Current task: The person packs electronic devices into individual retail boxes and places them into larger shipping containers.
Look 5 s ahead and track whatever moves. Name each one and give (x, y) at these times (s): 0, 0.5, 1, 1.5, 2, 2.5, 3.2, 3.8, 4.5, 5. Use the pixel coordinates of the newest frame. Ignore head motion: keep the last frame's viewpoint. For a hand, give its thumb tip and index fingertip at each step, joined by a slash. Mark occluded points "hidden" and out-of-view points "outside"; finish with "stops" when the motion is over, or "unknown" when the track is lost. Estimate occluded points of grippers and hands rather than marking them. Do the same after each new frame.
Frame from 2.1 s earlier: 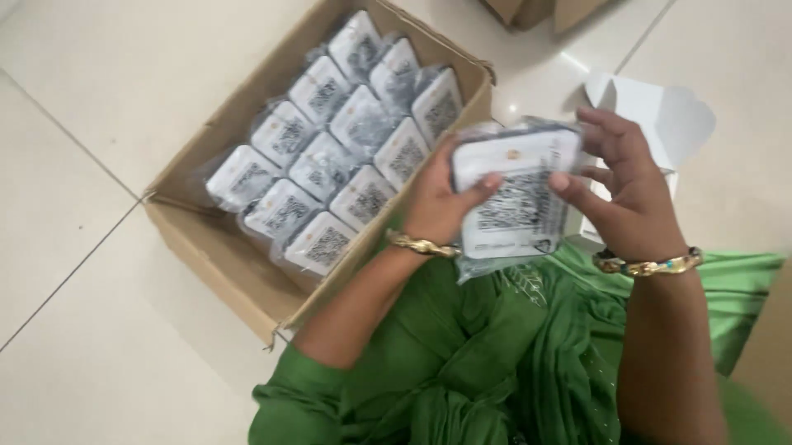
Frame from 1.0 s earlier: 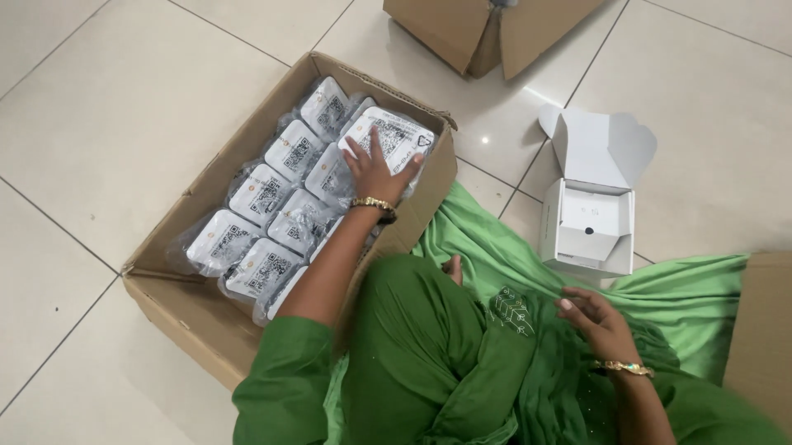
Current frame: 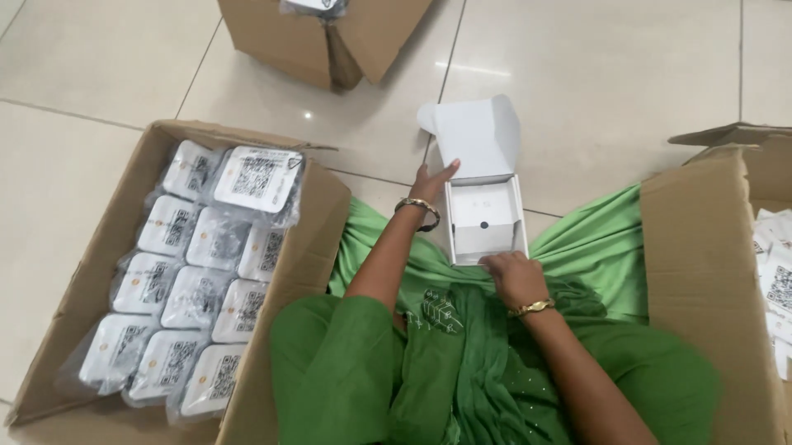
white retail box: (485, 219) (501, 211) (507, 210) (501, 206) (497, 203) (497, 212) (495, 203) (491, 208) (487, 209) (493, 188)
left hand: (457, 167)/(424, 166) (459, 213)/(445, 169) (456, 204)/(451, 168) (457, 221)/(456, 178) (421, 234)/(460, 206) (465, 267)/(443, 239) (461, 253)/(440, 228) (465, 272)/(451, 238) (461, 274)/(446, 245) (453, 247)/(450, 190)
right hand: (489, 269)/(483, 264) (518, 243)/(545, 238) (539, 221)/(565, 207) (547, 235)/(563, 218) (599, 276)/(571, 248) (508, 261)/(522, 248) (509, 261)/(512, 247) (498, 275)/(518, 236) (498, 276)/(521, 236) (492, 251)/(515, 202)

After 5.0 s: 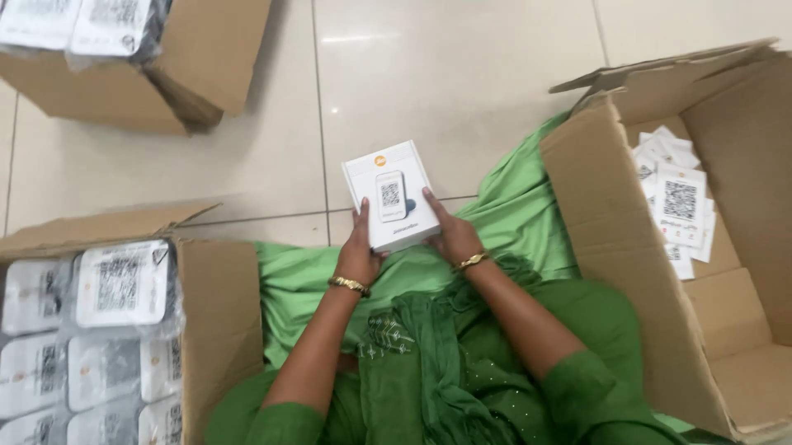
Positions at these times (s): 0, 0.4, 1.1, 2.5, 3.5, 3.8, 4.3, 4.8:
white retail box: (391, 198) (417, 183) outside hidden hidden hidden hidden hidden
white retail box: hidden hidden hidden (361, 172) (377, 203) (389, 205) (402, 213) (391, 207)
left hand: (384, 253)/(360, 197) (397, 236)/(393, 195) (432, 266)/(420, 225) (388, 242)/(357, 232) (375, 236)/(350, 229) (368, 231)/(362, 232) (375, 238)/(360, 219) (392, 244)/(367, 212)
right hand: (424, 242)/(429, 188) (426, 248)/(449, 182) (741, 281)/(699, 233) (392, 213)/(388, 170) (422, 224)/(430, 219) (438, 222)/(437, 227) (450, 155)/(503, 98) (400, 202)/(409, 168)

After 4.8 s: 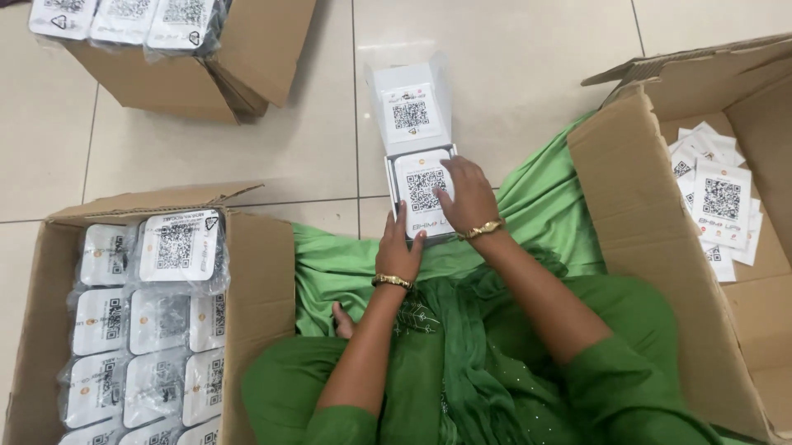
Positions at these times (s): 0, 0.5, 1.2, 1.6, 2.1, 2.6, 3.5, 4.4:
white retail box: (427, 195) (426, 203) (494, 205) (494, 205) (440, 207) (438, 209) (446, 199) (446, 199)
plastic-wrapped white QR device: (426, 192) (426, 192) (426, 192) (426, 192) (432, 206) (440, 203) (186, 308) (195, 321)
white QR code card: (410, 112) (409, 141) (719, 207) stops
left hand: (424, 234)/(401, 201) (419, 231)/(399, 203) (735, 241)/(726, 218) (647, 245)/(649, 208) (428, 251)/(397, 216) (431, 252)/(404, 210) (172, 316)/(174, 311) (249, 316)/(190, 309)
right hand: (434, 193)/(445, 159) (412, 171)/(410, 156) (688, 241)/(711, 232) (688, 230)/(716, 217) (431, 193)/(454, 164) (432, 175)/(461, 156) (218, 346)/(202, 280) (373, 274)/(371, 230)

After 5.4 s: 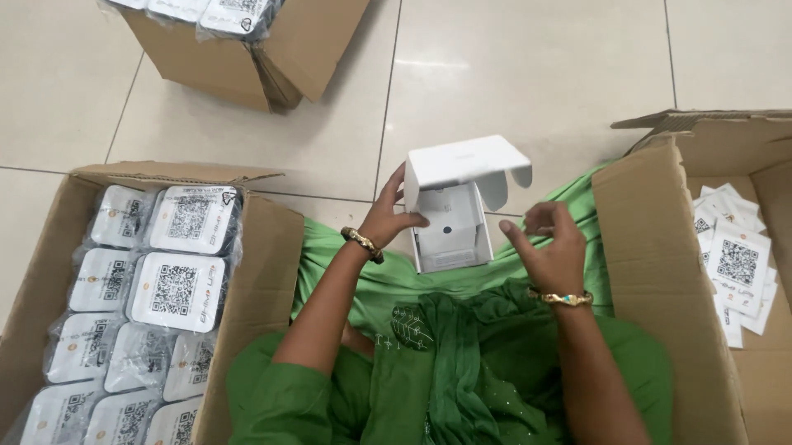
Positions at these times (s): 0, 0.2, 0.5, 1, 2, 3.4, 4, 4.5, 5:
white retail box: (450, 222) (461, 219) (461, 219) (454, 226) (453, 205) (733, 274) hidden hidden hidden
left hand: (425, 223)/(408, 161) (432, 238)/(419, 172) (430, 237)/(421, 173) (394, 240)/(429, 209) (430, 260)/(412, 218) (606, 329)/(696, 307) (581, 388)/(610, 371) (498, 314)/(511, 294) (496, 316)/(506, 293)
right hand: (498, 227)/(518, 214) (503, 210)/(531, 175) (500, 217)/(525, 176) (516, 274)/(482, 227) (475, 259)/(494, 220) (780, 347)/(761, 305) unknown

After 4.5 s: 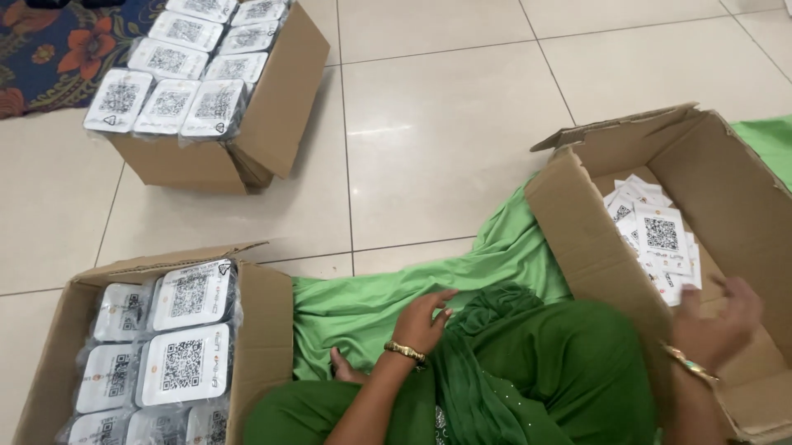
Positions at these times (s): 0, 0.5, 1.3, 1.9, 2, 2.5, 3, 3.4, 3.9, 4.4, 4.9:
white retail box: hidden hidden (397, 235) (410, 231) (408, 230) (399, 221) (407, 235) (401, 231) (428, 225) stops
white QR code card: hidden hidden hidden hidden hidden (410, 238) (410, 238) (410, 238) (489, 234) (633, 249) (648, 259)
left hand: (450, 310)/(456, 290) (449, 313)/(453, 292) (402, 262)/(377, 262) (419, 273)/(397, 279) (420, 277)/(399, 282) (403, 259)/(377, 227) (400, 258)/(367, 230) (402, 269)/(374, 238) (468, 267)/(455, 236) (599, 275)/(610, 241) (416, 283)/(393, 248)
right hand: (679, 294)/(699, 286) (488, 308)/(486, 292) (404, 241)/(441, 203) (430, 268)/(455, 266) (433, 272)/(460, 266) (452, 211)/(470, 178) (425, 197)/(390, 174) (411, 149)/(402, 135) (503, 242)/(515, 232) (652, 257)/(690, 254) (450, 229)/(456, 214)

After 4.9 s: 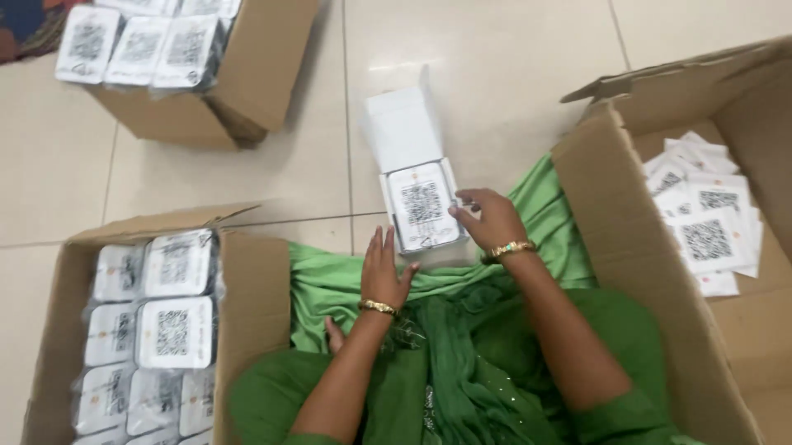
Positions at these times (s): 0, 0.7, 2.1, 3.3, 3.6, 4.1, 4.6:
white retail box: (423, 208) (424, 225) (352, 256) (403, 235) (403, 235) (399, 230) (401, 224)
plastic-wrapped white QR device: (423, 205) (417, 218) (145, 398) (147, 410) stops
left hand: (419, 266)/(393, 227) (412, 259)/(390, 232) (177, 383)/(135, 410) (399, 170)/(358, 174) (376, 178)/(346, 164) (390, 247)/(366, 190) (393, 249)/(370, 195)
right hand: (455, 209)/(465, 190) (409, 182)/(441, 176) (198, 402)/(185, 348) (440, 277)/(434, 277) (438, 282)/(437, 277) (446, 212)/(463, 189) (452, 232)/(459, 194)

